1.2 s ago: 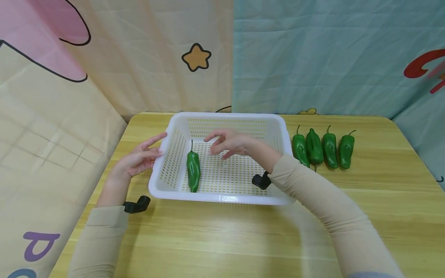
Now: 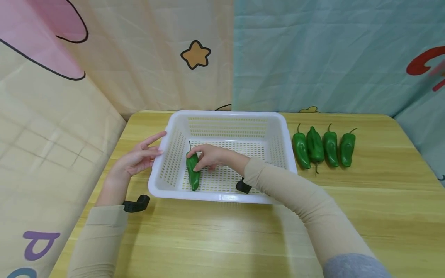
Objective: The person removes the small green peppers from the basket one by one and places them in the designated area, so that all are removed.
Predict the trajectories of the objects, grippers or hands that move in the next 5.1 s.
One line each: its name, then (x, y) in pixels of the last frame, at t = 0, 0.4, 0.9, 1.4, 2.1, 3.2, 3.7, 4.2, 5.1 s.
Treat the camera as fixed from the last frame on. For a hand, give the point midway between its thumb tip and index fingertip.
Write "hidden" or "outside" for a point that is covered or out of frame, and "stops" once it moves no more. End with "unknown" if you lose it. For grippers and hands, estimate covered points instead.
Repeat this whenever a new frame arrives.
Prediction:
small green pepper: (193, 169) (192, 171) (193, 170) (193, 167) (195, 161) (214, 150) (228, 144) (246, 142) (275, 139)
right hand: (188, 165) (187, 167) (190, 166) (190, 163) (192, 156) (213, 143) (228, 137) (246, 134) (277, 130)

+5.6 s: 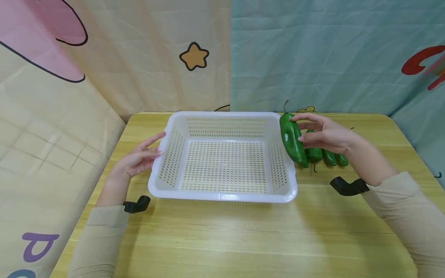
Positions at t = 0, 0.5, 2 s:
small green pepper: (292, 139) (307, 138) (354, 148)
right hand: (294, 129) (312, 129) (363, 142)

